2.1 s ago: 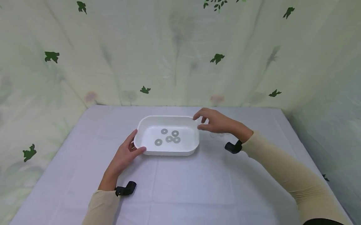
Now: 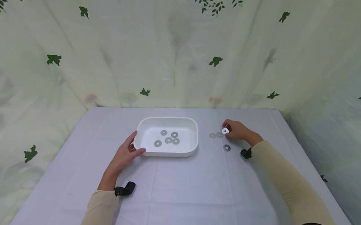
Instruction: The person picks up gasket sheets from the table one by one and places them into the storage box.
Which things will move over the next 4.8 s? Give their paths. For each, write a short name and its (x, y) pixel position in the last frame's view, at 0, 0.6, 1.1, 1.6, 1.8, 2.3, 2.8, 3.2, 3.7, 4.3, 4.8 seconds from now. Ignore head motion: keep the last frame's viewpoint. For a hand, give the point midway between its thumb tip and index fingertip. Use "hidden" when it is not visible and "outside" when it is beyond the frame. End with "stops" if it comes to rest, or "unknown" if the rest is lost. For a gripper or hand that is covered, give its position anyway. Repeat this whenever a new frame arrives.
metal ring gasket: (225, 131) (226, 120) (214, 113) (189, 115) (183, 117) (180, 121) (181, 128) (183, 133) stops
right hand: (220, 132) (219, 120) (206, 114) (183, 116) (177, 119) (174, 122) (177, 120) (195, 125) (214, 135) (213, 135) (210, 130)

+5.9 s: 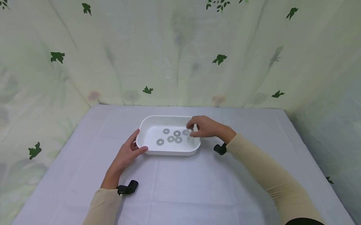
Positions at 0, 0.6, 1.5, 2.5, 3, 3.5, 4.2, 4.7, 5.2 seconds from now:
metal ring gasket: (190, 131) (186, 132) (186, 137) stops
metal ring gasket: (215, 135) (215, 135) (215, 135) (215, 134) (215, 134) (214, 135) (213, 124) (196, 115) (176, 117)
right hand: (184, 132) (180, 132) (205, 124) (210, 135) (210, 135) (209, 136) (207, 125) (191, 116) (171, 119)

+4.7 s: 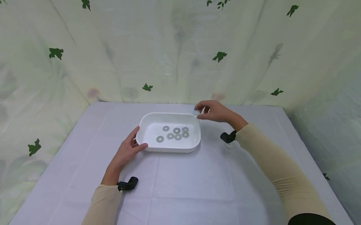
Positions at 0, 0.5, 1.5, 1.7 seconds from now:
metal ring gasket: (196, 112) (176, 115) (155, 121) (153, 121)
right hand: (191, 114) (171, 116) (151, 122) (149, 122)

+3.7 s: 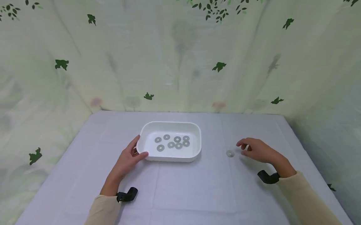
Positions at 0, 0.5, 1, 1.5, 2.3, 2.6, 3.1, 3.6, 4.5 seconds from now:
metal ring gasket: (230, 153) (229, 153) (229, 153) (228, 152) (227, 141) (226, 135) (220, 121) (199, 117) (183, 121)
right hand: (233, 149) (223, 154) (224, 155) (222, 154) (222, 143) (220, 136) (214, 123) (194, 118) (176, 122)

